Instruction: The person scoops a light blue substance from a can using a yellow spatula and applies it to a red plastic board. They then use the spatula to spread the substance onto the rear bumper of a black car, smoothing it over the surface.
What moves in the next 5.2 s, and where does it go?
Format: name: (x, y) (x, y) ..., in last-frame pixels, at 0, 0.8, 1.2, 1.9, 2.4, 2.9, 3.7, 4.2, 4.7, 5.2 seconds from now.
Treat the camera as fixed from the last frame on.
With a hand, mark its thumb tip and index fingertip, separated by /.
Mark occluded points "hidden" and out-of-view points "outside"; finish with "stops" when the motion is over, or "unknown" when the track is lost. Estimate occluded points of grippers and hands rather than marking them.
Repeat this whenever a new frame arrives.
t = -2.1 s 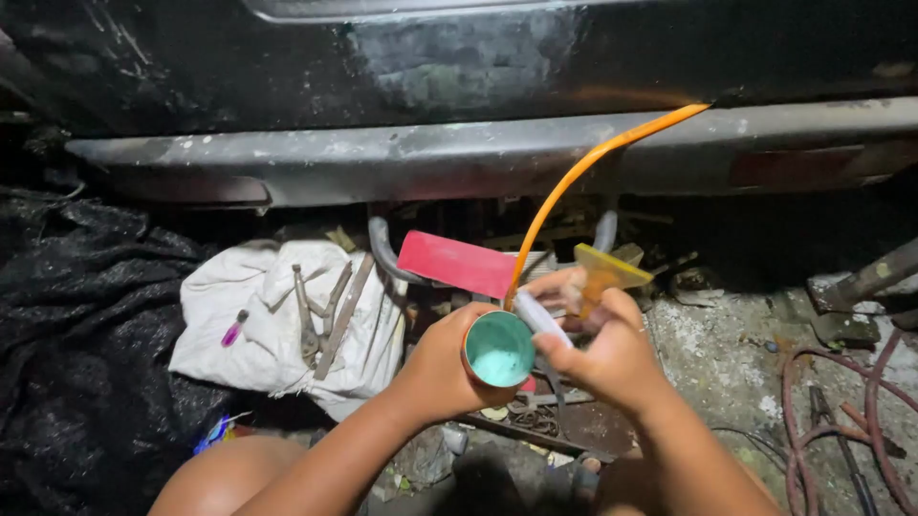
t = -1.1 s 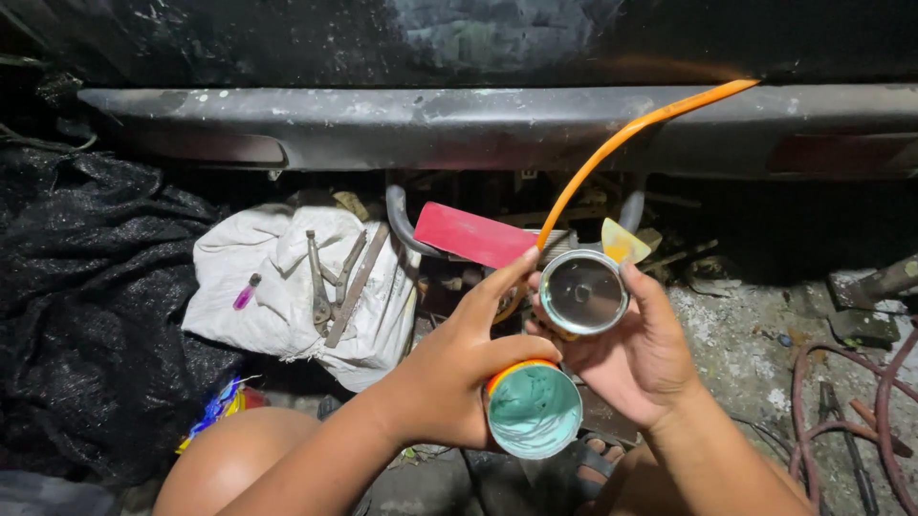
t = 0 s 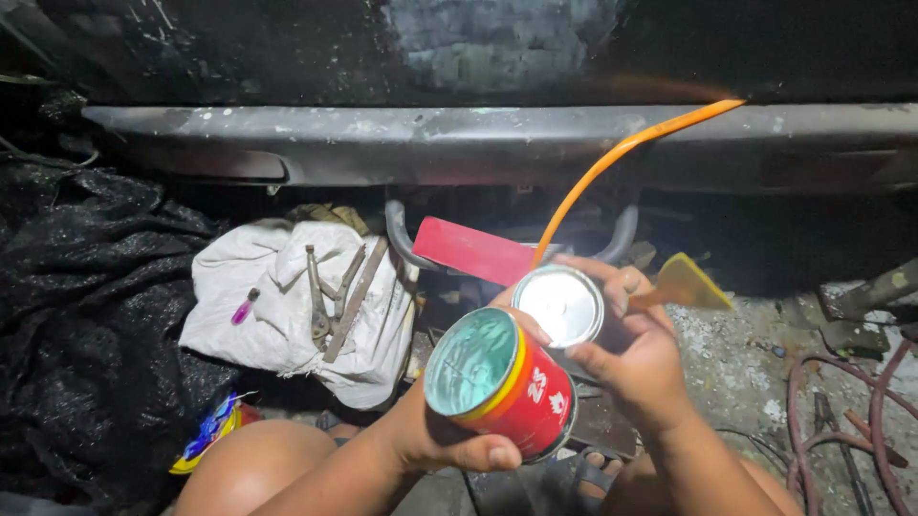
red and yellow putty can: (501, 383) (483, 279) (477, 276) (486, 321) (444, 258) (468, 271) (483, 303) (485, 306) (479, 297) (478, 299)
round metal can lid: (556, 308) (538, 302) hidden hidden hidden hidden hidden hidden hidden hidden
yellow plastic spatula: (671, 291) (605, 314) (637, 255) (670, 263) (548, 289) (513, 303) (517, 316) (510, 315) (504, 310) (517, 316)
left hand: (509, 448)/(536, 344) (524, 312)/(504, 233) (528, 298)/(474, 226) (482, 302)/(481, 255) (436, 261)/(442, 213) (455, 280)/(463, 227) (486, 333)/(483, 271) (489, 329)/(485, 270) (487, 305)/(475, 259) (486, 305)/(472, 265)
right hand: (573, 351)/(571, 288) (511, 338)/(566, 322) (598, 281)/(589, 294) (655, 302)/(660, 301) (569, 332)/(551, 310) (532, 350)/(511, 334) (532, 330)/(548, 359) (525, 327)/(536, 354) (530, 338)/(545, 354) (541, 345)/(516, 309)

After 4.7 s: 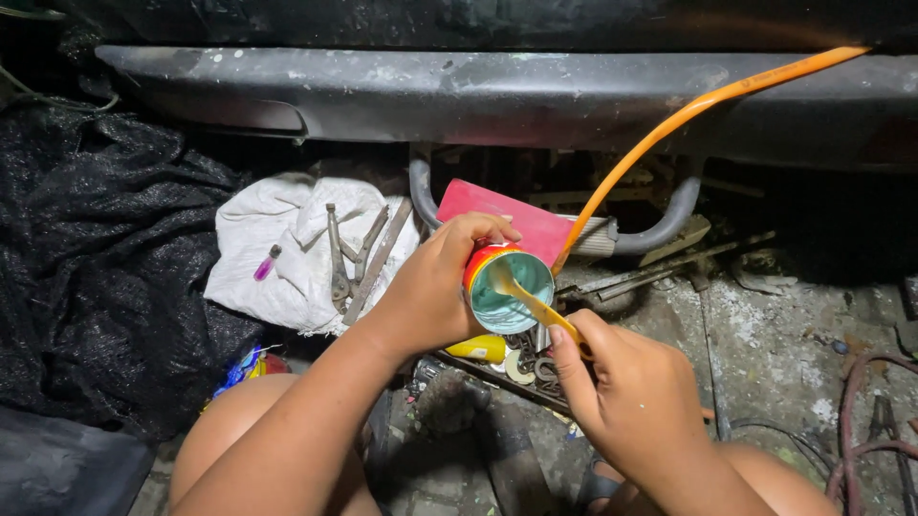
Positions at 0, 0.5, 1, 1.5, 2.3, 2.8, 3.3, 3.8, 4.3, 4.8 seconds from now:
red and yellow putty can: (506, 287) (504, 290) (527, 309) (512, 291) (486, 271) (481, 266) (482, 268) (475, 267) (450, 257) (454, 269)
yellow plastic spatula: (534, 304) (549, 317) (559, 323) (553, 316) (537, 305) (527, 308) (518, 318) (506, 315) (518, 296) (505, 314)
left hand: (514, 296)/(504, 243) (514, 297)/(500, 252) (512, 310)/(533, 264) (528, 311)/(506, 251) (448, 264)/(439, 254) (435, 274)/(436, 250) (458, 269)/(434, 251) (411, 274)/(422, 251) (430, 242)/(391, 241) (391, 290)/(399, 258)
right hand: (562, 339)/(577, 358) (574, 354)/(549, 309) (563, 336)/(545, 319) (571, 336)/(561, 318) (561, 331)/(545, 314) (543, 335)/(534, 323) (533, 343)/(524, 338) (527, 337)/(507, 350) (555, 331)/(537, 320) (525, 345)/(521, 325)

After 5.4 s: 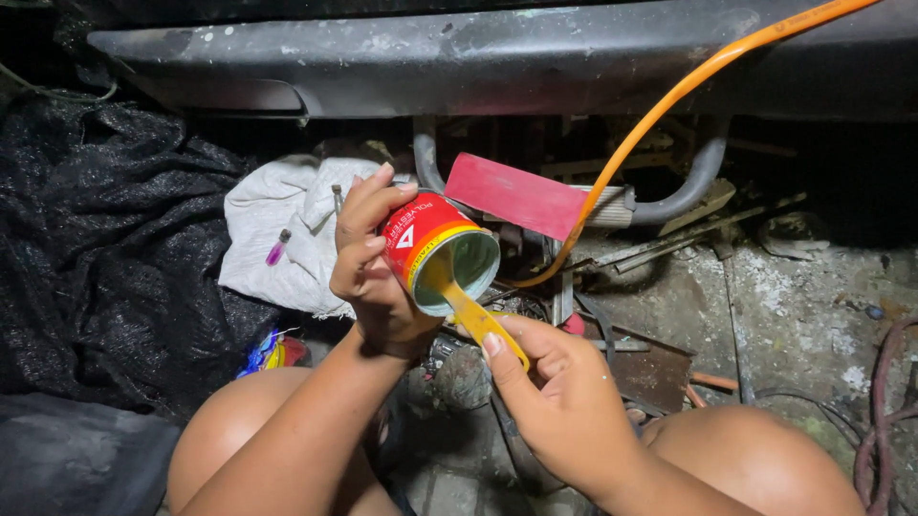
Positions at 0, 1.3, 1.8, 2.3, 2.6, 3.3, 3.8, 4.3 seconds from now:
red and yellow putty can: (442, 252) (426, 229) (461, 222) (466, 203) (483, 190) (490, 219) (485, 257) (493, 271)
yellow plastic spatula: (470, 311) (508, 286) (510, 292) (490, 278) (511, 232) (558, 236) (529, 257) (533, 266)
left hand: (430, 246)/(380, 250) (388, 241)/(369, 219) (448, 225)/(419, 214) (415, 213)/(410, 195) (494, 189)/(434, 150) (481, 260)/(484, 146) (468, 299)/(482, 179) (465, 306)/(499, 195)
right hand: (488, 342)/(460, 325) (535, 331)/(526, 306) (522, 315)/(503, 305) (511, 315)/(477, 320) (540, 276)/(508, 283) (608, 261)/(585, 244) (563, 287)/(540, 260) (556, 292)/(552, 283)

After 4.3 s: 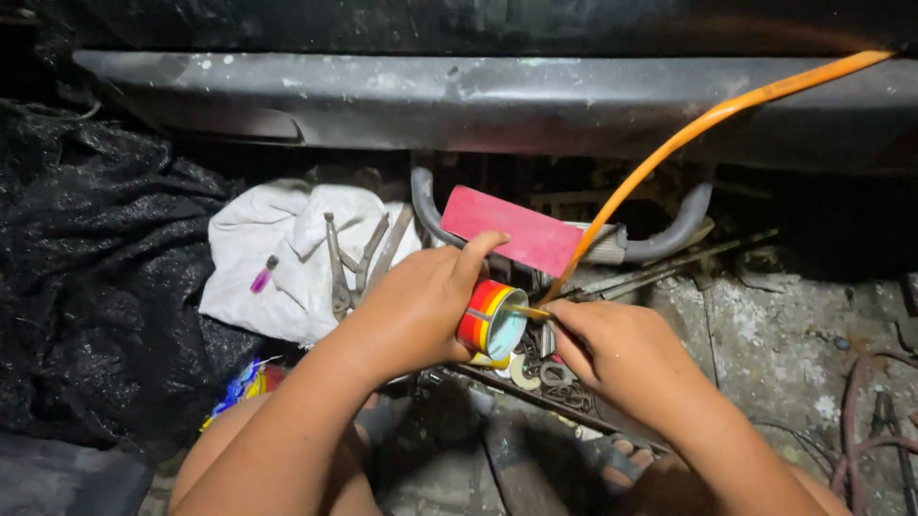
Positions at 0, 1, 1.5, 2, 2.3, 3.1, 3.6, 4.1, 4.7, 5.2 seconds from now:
red and yellow putty can: (492, 318) (479, 235) (503, 243) (560, 294) (576, 313) (557, 302) (542, 307) (547, 316) (551, 331) (626, 263)
round metal can lid: hidden hidden (553, 291) hidden hidden (644, 268) (555, 293) (555, 299) (562, 318) (652, 255)
yellow plastic spatula: (531, 312) (598, 270) (635, 254) (619, 260) (624, 264) (770, 246) (633, 290) (624, 289) (640, 269) (716, 214)
left hand: (462, 353)/(499, 243) (502, 273)/(447, 171) (531, 260)/(523, 222) (601, 334)/(550, 233) (617, 368)/(563, 236) (593, 351)/(542, 230) (565, 339)/(529, 258) (570, 344)/(544, 283) (573, 367)/(533, 257) (585, 327)/(524, 231)
right hand: (553, 340)/(550, 330) (635, 311)/(606, 324) (620, 288)/(607, 287) (597, 297)/(553, 283) (599, 306)/(579, 298) (695, 282)/(689, 276) (579, 326)/(575, 287) (579, 333)/(587, 305) (571, 344)/(596, 293) (624, 283)/(689, 249)

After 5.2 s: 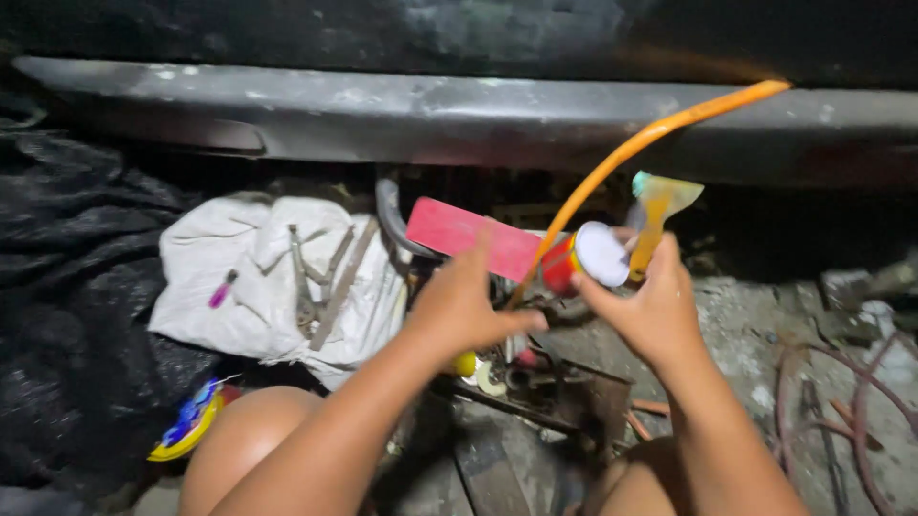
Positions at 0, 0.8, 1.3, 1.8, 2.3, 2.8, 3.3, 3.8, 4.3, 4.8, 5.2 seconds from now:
red and yellow putty can: (579, 262) (580, 237) stops
round metal can lid: (601, 254) (586, 227) (583, 225) (584, 232) stops
yellow plastic spatula: (656, 218) (621, 202) (627, 204) (640, 217) (580, 260) (564, 280) (554, 289) (554, 316) (586, 290) (550, 317) (572, 311)
red plastic board: (475, 238) (471, 239) (468, 244) (447, 240) (456, 244) (462, 298) (489, 326) (486, 322) (459, 280) (462, 273) (507, 292)
left hand: (545, 324)/(486, 237) (494, 260)/(460, 274) (491, 267)/(468, 265) (464, 275)/(457, 264) (468, 303)/(464, 289) (455, 280)/(457, 251) (481, 290)/(499, 275) (479, 289)/(503, 275) (457, 279)/(455, 247) (471, 300)/(456, 266) (500, 336)/(499, 298)
right hand: (579, 282)/(634, 250) (563, 239)/(610, 221) (554, 251)/(612, 219) (568, 265)/(631, 234) (526, 324)/(534, 284) (562, 311)/(542, 303) (575, 309)/(546, 269) (577, 324)/(540, 288) (597, 317)/(556, 339) (570, 334)/(565, 369) (591, 333)/(585, 367)

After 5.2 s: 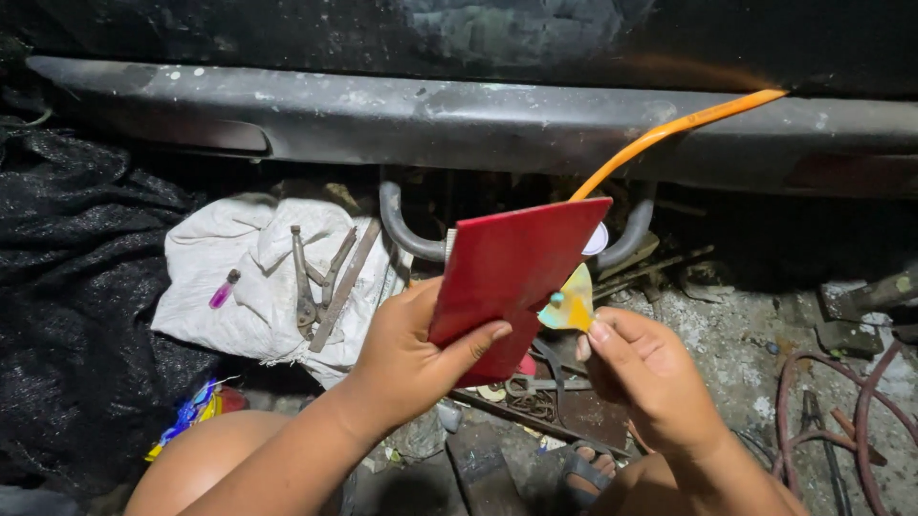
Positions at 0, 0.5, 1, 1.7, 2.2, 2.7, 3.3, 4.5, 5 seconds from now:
yellow plastic spatula: (574, 307) (608, 292) (577, 306) (587, 299) (630, 284) (571, 302) (554, 307) (565, 326) (539, 337)
red plastic board: (509, 284) (513, 327) (487, 276) (527, 299) (535, 321) (514, 331) (500, 330) (475, 283) (462, 272)
left hand: (503, 327)/(501, 290) (520, 321)/(510, 295) (499, 298)/(483, 273) (529, 339)/(527, 319) (537, 342)/(533, 320) (509, 300)/(516, 286) (491, 297)/(499, 275) (478, 275)/(471, 260) (452, 265)/(449, 236)
right hand: (593, 328)/(586, 363) (628, 317)/(607, 349) (597, 329)/(586, 363) (597, 324)/(584, 359) (639, 313)/(611, 339) (592, 325)/(584, 278) (571, 344)/(560, 287) (588, 336)/(553, 365) (559, 347)/(542, 376)

